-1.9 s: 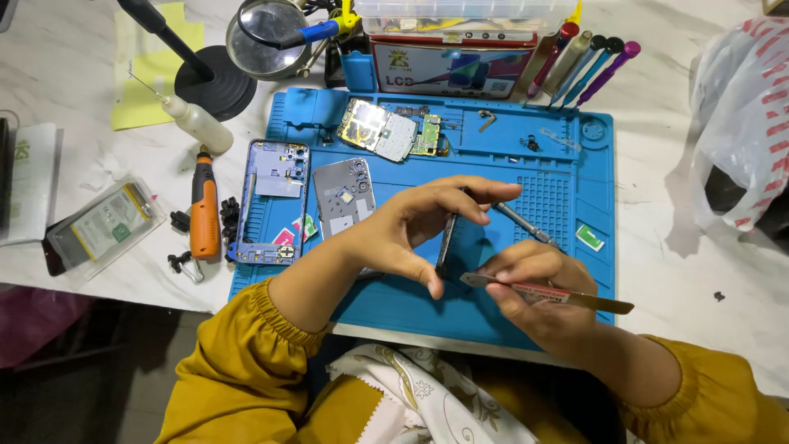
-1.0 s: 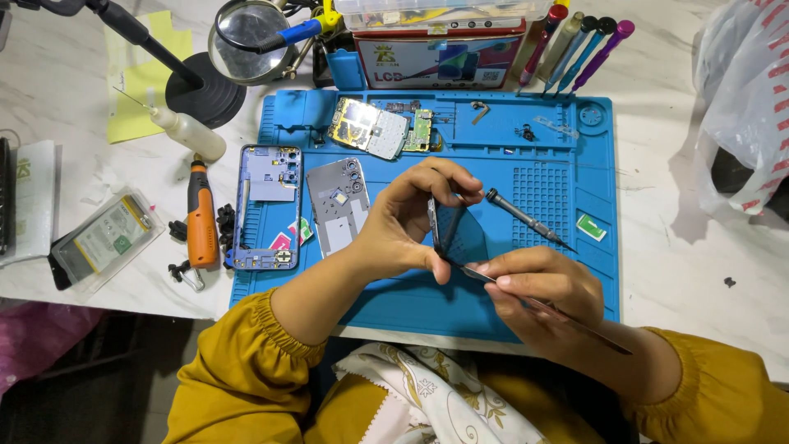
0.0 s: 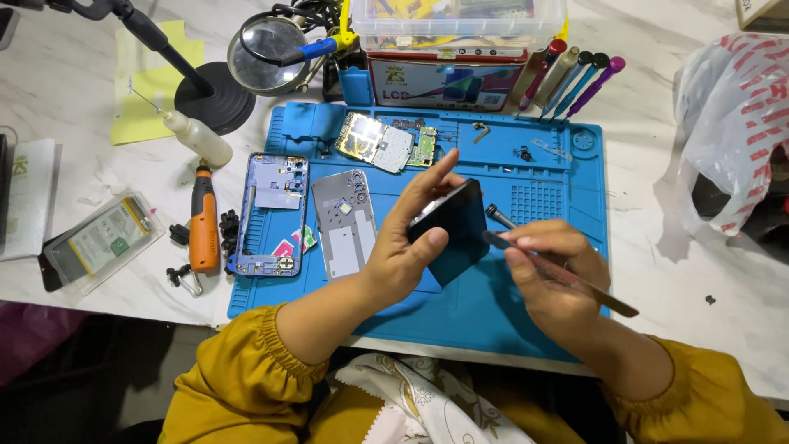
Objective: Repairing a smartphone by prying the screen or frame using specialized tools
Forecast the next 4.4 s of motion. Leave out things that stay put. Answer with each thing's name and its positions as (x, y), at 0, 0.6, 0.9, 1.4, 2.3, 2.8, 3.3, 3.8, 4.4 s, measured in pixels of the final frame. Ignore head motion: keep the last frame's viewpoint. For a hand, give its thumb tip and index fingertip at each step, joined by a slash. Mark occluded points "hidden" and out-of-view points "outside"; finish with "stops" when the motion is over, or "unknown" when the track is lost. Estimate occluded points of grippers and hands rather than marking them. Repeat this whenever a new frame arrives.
black smartphone screen assembly: (454, 231) (462, 240) (466, 239) (468, 239) (451, 243) (445, 243) (437, 247) (448, 252) (450, 255)
flat metal pry tool with red label: (560, 274) (581, 268) (579, 255) (578, 260) (549, 253) (543, 253) (543, 259) (566, 247) (567, 259)
left hand: (443, 233)/(451, 156) (436, 206)/(473, 194) (442, 204)/(475, 191) (446, 209)/(480, 195) (434, 202)/(461, 185) (422, 196)/(437, 158) (421, 202)/(460, 153) (428, 203)/(448, 160) (430, 208)/(444, 163)
right hand: (511, 251)/(523, 246) (530, 241)/(542, 239) (529, 224)/(543, 224) (531, 225)/(544, 223) (510, 219)/(525, 225) (504, 222)/(512, 225) (491, 230)/(510, 232) (518, 215)/(534, 222) (518, 222)/(533, 232)

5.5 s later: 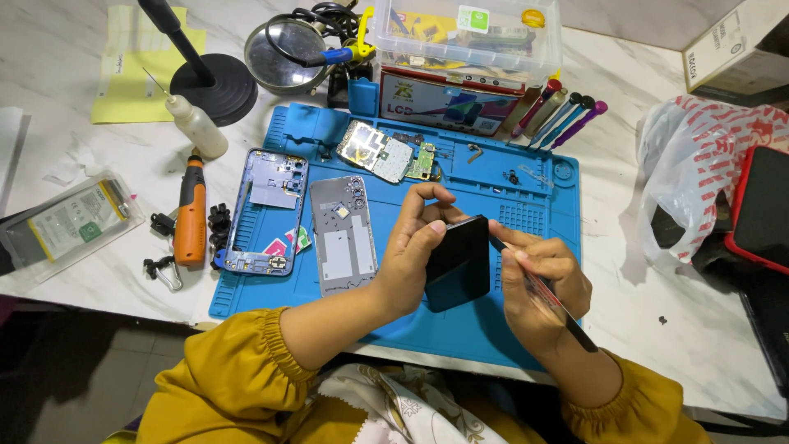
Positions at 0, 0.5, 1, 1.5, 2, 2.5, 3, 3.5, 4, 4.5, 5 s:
black smartphone screen assembly: (457, 263) (461, 265) (468, 269) (472, 263) (467, 291) (468, 303) (469, 319) (470, 323) (470, 322) (459, 325) (463, 325)
flat metal pry tool with red label: (544, 295) (555, 278) (580, 281) (587, 261) (602, 237) (613, 240) (588, 262) (603, 279) (599, 289) (566, 301) (580, 255)
left hand: (441, 224)/(449, 201) (445, 225)/(456, 194) (450, 233)/(474, 197) (425, 227)/(516, 223) (440, 208)/(517, 270) (444, 220)/(523, 291) (454, 236)/(525, 313) (461, 245)/(528, 325) (459, 244)/(526, 320) (464, 245)/(514, 315) (467, 249)/(517, 322)
right hand: (507, 251)/(511, 265) (506, 254)/(518, 259) (528, 263)/(539, 259) (545, 243)/(555, 240) (554, 226)/(570, 212) (556, 246)/(562, 235) (527, 261)/(535, 252) (532, 276)/(543, 264) (530, 275)/(537, 267) (511, 276)/(510, 268) (520, 264)/(526, 255)

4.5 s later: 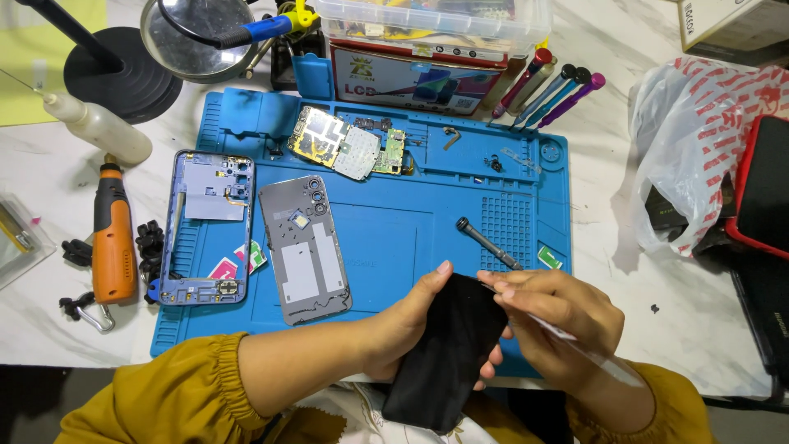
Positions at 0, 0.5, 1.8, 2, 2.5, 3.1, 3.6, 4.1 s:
black smartphone screen assembly: (445, 352) (450, 353) (454, 353) (455, 352) (449, 345) (446, 328) (450, 338) (447, 338)
flat metal pry tool with red label: (571, 339) (586, 278) (572, 263) (568, 260) (591, 336) (609, 339) (598, 332) (589, 355)
left hand: (447, 259)/(507, 335) (451, 264)/(510, 345) (453, 277)/(512, 350) (451, 277)/(511, 349) (442, 259)/(508, 335) (425, 242)/(504, 313) (438, 262)/(504, 329) (442, 266)/(501, 325)
right hand: (504, 304)/(503, 298) (515, 288)/(522, 278) (517, 282)/(522, 278) (517, 282)/(521, 275) (519, 309)/(520, 301) (538, 301)/(542, 299) (534, 308)/(539, 301) (517, 303)/(523, 307)

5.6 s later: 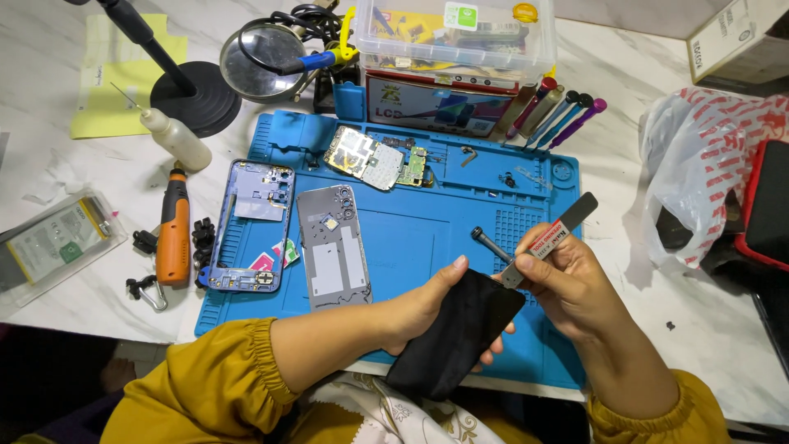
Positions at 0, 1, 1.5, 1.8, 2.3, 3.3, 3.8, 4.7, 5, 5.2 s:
flat metal pry tool with red label: (547, 241) (630, 317) (611, 343) (585, 366) (586, 348) (571, 255) (644, 279) (568, 354) (578, 347) (581, 313)
left hand: (460, 254)/(508, 331) (452, 267)/(516, 328) (453, 269)/(515, 327) (456, 270)/(512, 324) (455, 266)/(513, 323) (463, 270)/(518, 340) (454, 260)/(518, 332) (452, 258)/(510, 321) (455, 261)/(512, 330) (453, 248)/(514, 313)
right hand: (519, 259)/(521, 254) (549, 304)/(559, 299) (534, 311)/(541, 306) (532, 313)/(533, 317) (529, 300)/(528, 301) (532, 277)/(525, 276) (574, 278)/(570, 272) (523, 295)/(522, 301) (527, 299)/(521, 300) (526, 285)/(524, 284)

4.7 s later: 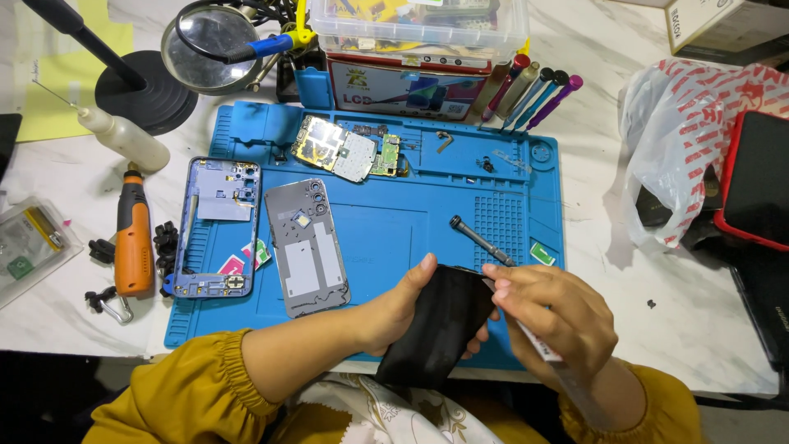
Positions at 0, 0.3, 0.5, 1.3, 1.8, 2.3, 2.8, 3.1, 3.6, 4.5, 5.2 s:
black smartphone screen assembly: (436, 326) (439, 333) (438, 321) (423, 250) (458, 269) (423, 281) (423, 281) (423, 281) (423, 275) stops
flat metal pry tool with red label: (545, 350) (556, 343) (559, 306) (514, 254) (547, 256) (514, 332) (535, 407) (507, 386) (475, 342) (443, 408) (465, 381)
left hand: (427, 253)/(490, 313) (431, 256)/(493, 323) (427, 242)/(494, 306) (455, 307)/(393, 211) (476, 313)/(444, 272) (384, 342)/(341, 275) (396, 380)/(403, 344) (404, 351)/(411, 325) (399, 344)/(404, 323) (395, 342)/(403, 319) (388, 336)/(403, 314)
right hand: (499, 291)/(497, 298) (503, 294)/(496, 297) (502, 278)/(500, 278) (477, 265)/(485, 272) (530, 259)/(522, 271) (489, 332)/(488, 341) (492, 377)/(500, 382) (466, 376)/(469, 373) (442, 347)/(453, 343) (432, 384)/(439, 391) (439, 368)/(439, 365)

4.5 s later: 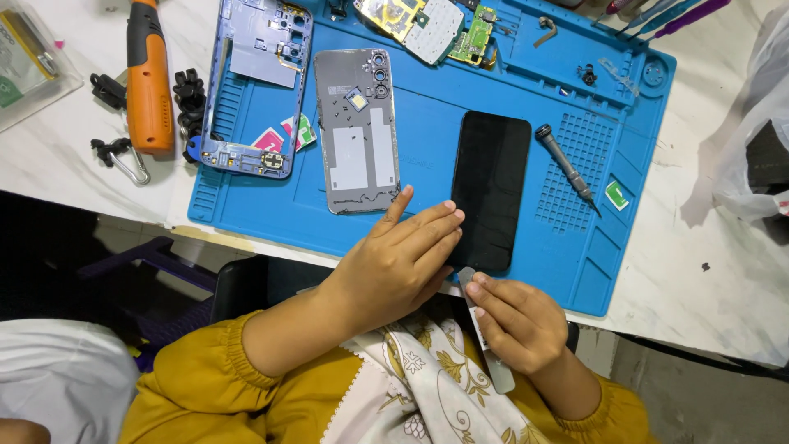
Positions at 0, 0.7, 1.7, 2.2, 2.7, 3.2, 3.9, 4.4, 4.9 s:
flat metal pry tool with red label: (485, 329) (520, 309) (476, 327) (527, 303) (513, 275) (538, 277) (528, 290) (512, 309) (490, 314)
right hand: (476, 304)/(483, 312) (490, 291)/(495, 289) (471, 304)/(480, 319) (483, 286)/(504, 294) (468, 274)/(483, 273) (489, 272)/(498, 271) (475, 274)/(479, 274) (469, 282)/(473, 285) (472, 284)/(473, 288)

